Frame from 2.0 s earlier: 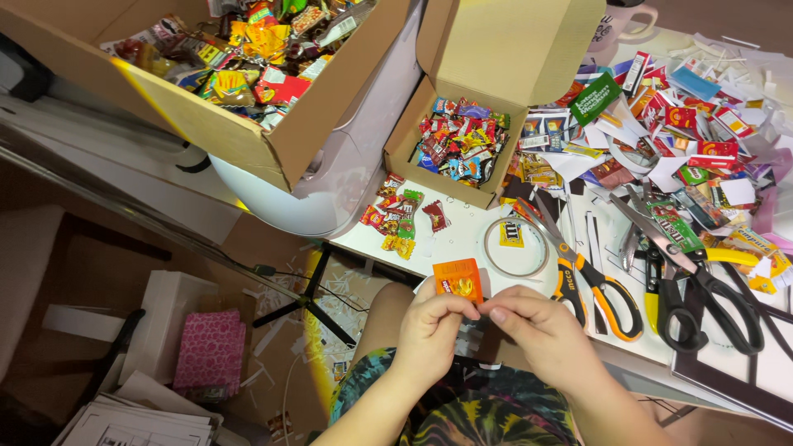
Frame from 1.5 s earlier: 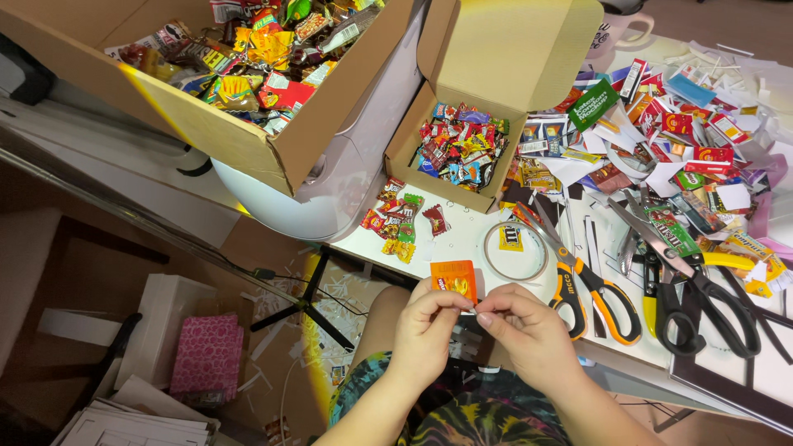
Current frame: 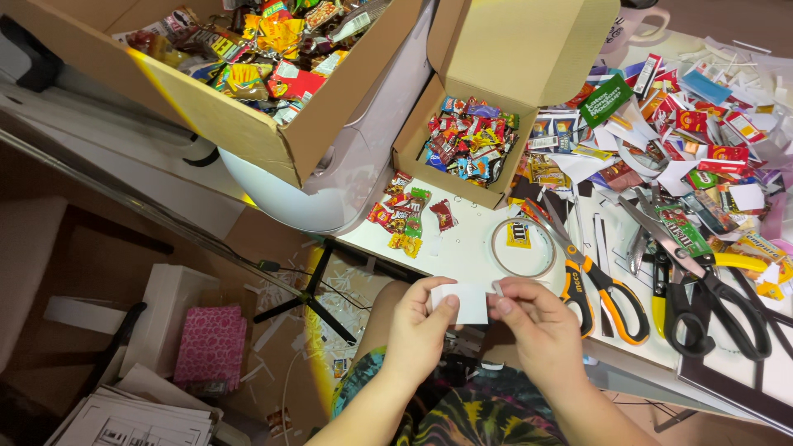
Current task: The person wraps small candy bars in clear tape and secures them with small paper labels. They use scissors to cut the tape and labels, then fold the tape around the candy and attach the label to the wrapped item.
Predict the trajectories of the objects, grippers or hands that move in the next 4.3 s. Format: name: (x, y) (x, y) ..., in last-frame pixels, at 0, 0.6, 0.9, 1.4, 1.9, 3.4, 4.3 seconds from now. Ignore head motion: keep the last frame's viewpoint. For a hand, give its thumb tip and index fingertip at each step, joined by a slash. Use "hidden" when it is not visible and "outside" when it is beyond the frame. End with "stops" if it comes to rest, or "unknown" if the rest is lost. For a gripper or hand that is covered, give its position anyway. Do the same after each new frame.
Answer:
orange snack wrapper with white back: (461, 304) (466, 330) (466, 330) (465, 329) (453, 318) (460, 324) (472, 324)
left hand: (455, 298)/(454, 285) (456, 309)/(463, 313) (459, 309)/(465, 317) (459, 309)/(463, 315) (451, 311)/(455, 309) (455, 317)/(458, 317) (452, 312)/(460, 319)
right hand: (503, 305)/(503, 295) (473, 318)/(477, 324) (475, 320)/(479, 326) (475, 318)/(480, 323) (472, 318)/(470, 317) (477, 314)/(481, 319) (484, 310)/(496, 295)

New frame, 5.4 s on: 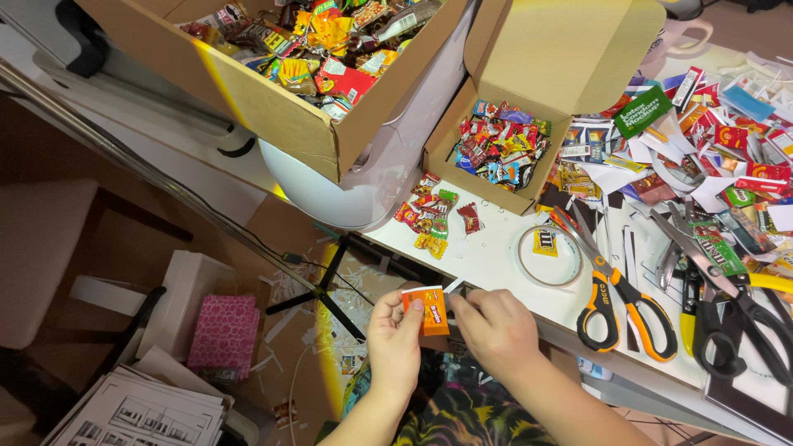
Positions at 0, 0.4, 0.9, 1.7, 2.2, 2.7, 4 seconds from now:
orange snack wrapper with white back: (425, 311) (432, 312) (447, 316) (450, 314) (477, 333) (480, 329) (485, 335)
left hand: (418, 302)/(417, 295) (422, 306)/(426, 302) (438, 307)/(441, 307) (441, 306)/(439, 303) (470, 315)/(471, 307) (472, 314)/(475, 316) (472, 311)/(476, 314)
right hand: (455, 302)/(455, 296) (456, 292)/(462, 294) (502, 290)/(499, 280) (496, 281)/(492, 279) (507, 319)/(506, 308) (505, 322)/(502, 298) (499, 321)/(500, 309)

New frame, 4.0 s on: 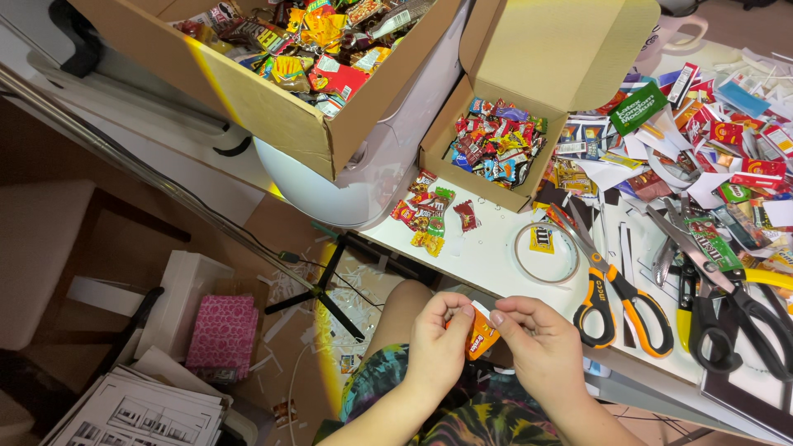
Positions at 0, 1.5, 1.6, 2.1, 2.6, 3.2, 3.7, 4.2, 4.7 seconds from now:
orange snack wrapper with white back: (482, 332) (485, 332) (485, 331) (478, 325) (469, 320) (474, 325) (475, 326) (474, 327) (483, 338)
right hand: (495, 317)/(497, 305) (499, 319)/(500, 310) (499, 319)/(500, 310) (497, 322)/(498, 313) (499, 321)/(494, 312) (494, 319)/(491, 323) (494, 320)/(493, 326) (493, 320)/(492, 327) (484, 316)/(485, 323)

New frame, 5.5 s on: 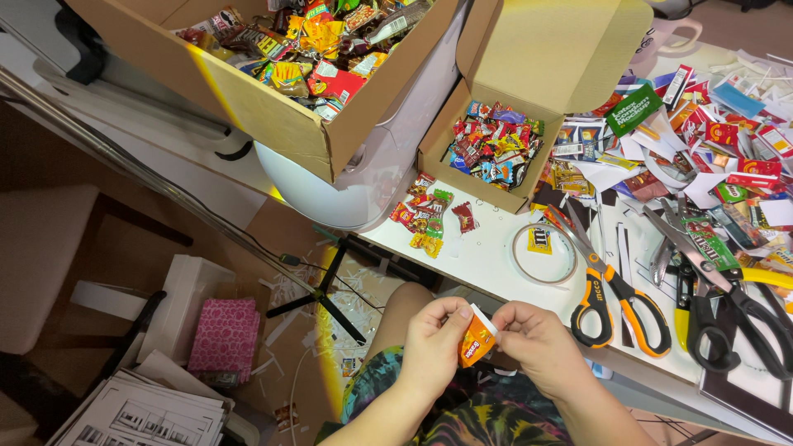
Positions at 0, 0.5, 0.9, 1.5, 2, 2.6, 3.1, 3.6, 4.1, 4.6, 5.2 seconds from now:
orange snack wrapper with white back: (477, 336) (480, 335) (484, 330) (481, 301) (485, 271) (494, 269) stops
orange and black scissors: (598, 269) (598, 269) (598, 269) (598, 269) (598, 269) (598, 269) (612, 272) (637, 285) (688, 323) (676, 331) (664, 322)
narrow black and white paper strip: (622, 263) (622, 263) (622, 263) (622, 263) (622, 263) (622, 263) (622, 263) (622, 263) (622, 263) (618, 281) (621, 280)
left hand: (469, 309)/(472, 313) (470, 314)/(476, 316) (482, 324)/(486, 324) (458, 307)/(442, 282) (451, 302)/(451, 280) (472, 314)/(478, 294) (497, 319)/(504, 304) (584, 353)/(603, 341) (612, 351)/(639, 320) (571, 334)/(589, 321) (593, 325)/(587, 322)
right hand: (493, 337)/(495, 334) (491, 327)/(488, 322) (493, 326)/(486, 319) (506, 320)/(504, 320) (513, 290)/(505, 286) (544, 293)/(545, 285) (600, 322)/(615, 281) (640, 335)/(657, 289) (638, 353)/(660, 307) (645, 374)/(643, 315) (633, 361)/(628, 305)

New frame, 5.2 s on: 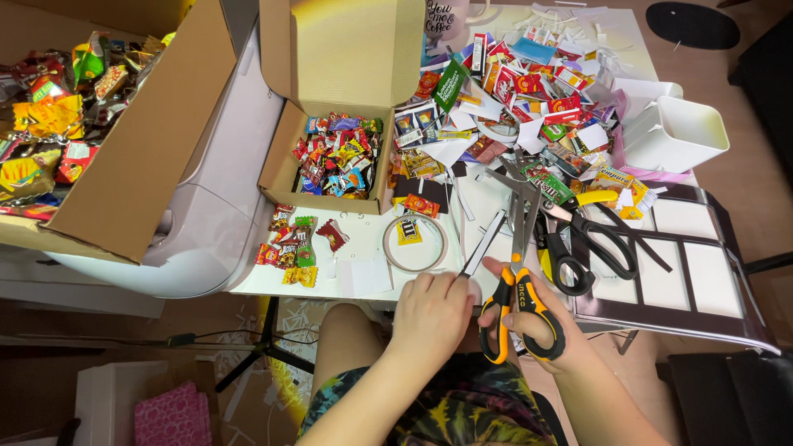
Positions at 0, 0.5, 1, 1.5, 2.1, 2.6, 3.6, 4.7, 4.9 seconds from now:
orange and black scissors: (515, 273) (515, 273) (513, 270) (518, 267) (556, 255) (560, 256) (474, 314) (515, 279) (502, 271)
narrow black and white paper strip: (484, 243) (487, 236) (490, 240) (485, 239) (484, 250) (494, 286) (438, 247) (447, 264) (463, 268)
left hand: (468, 295)/(463, 294) (463, 271)/(460, 261) (476, 269)/(469, 276) (476, 272)/(484, 259) (477, 276)/(482, 267) (472, 303)/(477, 295) (410, 278)/(410, 269) (428, 296)/(424, 282) (448, 307)/(446, 294)
right hand: (502, 318)/(491, 266) (506, 320)/(488, 266) (505, 315)/(491, 267) (503, 310)/(497, 264) (522, 284)/(536, 249) (513, 282)/(539, 247) (476, 362)/(456, 299) (488, 323)/(500, 262) (466, 307)/(487, 256)

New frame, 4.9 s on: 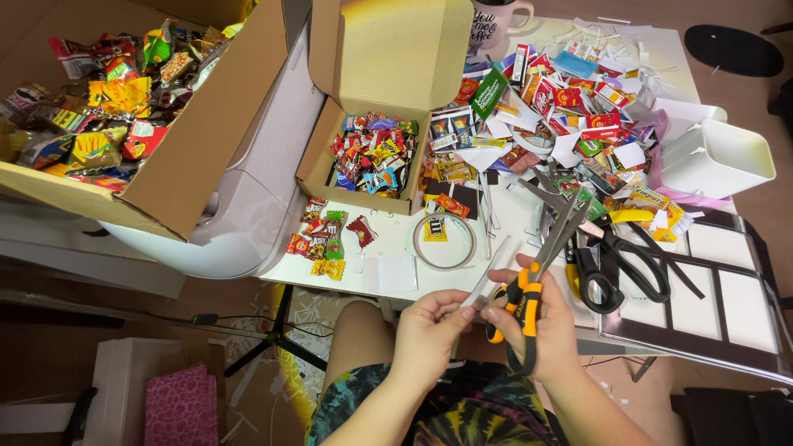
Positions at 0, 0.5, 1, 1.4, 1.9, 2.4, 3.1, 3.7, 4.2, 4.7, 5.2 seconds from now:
orange and black scissors: (530, 278) (536, 288) (563, 284) (544, 278) (547, 282) (548, 282) (498, 350) (504, 347) (503, 341) (506, 350) (502, 351)
narrow black and white paper strip: (488, 273) (482, 292) (502, 303) (501, 308) (499, 312) (494, 306) (447, 261) (445, 260) (458, 264) (470, 269) (460, 260)
left hand: (471, 310)/(470, 297) (489, 314)/(498, 307) (502, 310)/(497, 298) (492, 314)/(495, 311) (491, 318)/(494, 317) (485, 315)/(488, 313) (436, 269)/(444, 270) (432, 268)/(441, 267) (444, 273)/(449, 270) (465, 277)/(468, 278) (450, 268)/(456, 271)
right hand: (490, 310)/(515, 262) (494, 312)/(519, 277) (515, 306)/(545, 275) (509, 310)/(525, 269) (509, 310)/(529, 276) (507, 302)/(531, 275) (503, 391)/(472, 336) (508, 397)/(480, 328) (498, 385)/(479, 321) (501, 390)/(482, 329) (493, 392)/(478, 333)

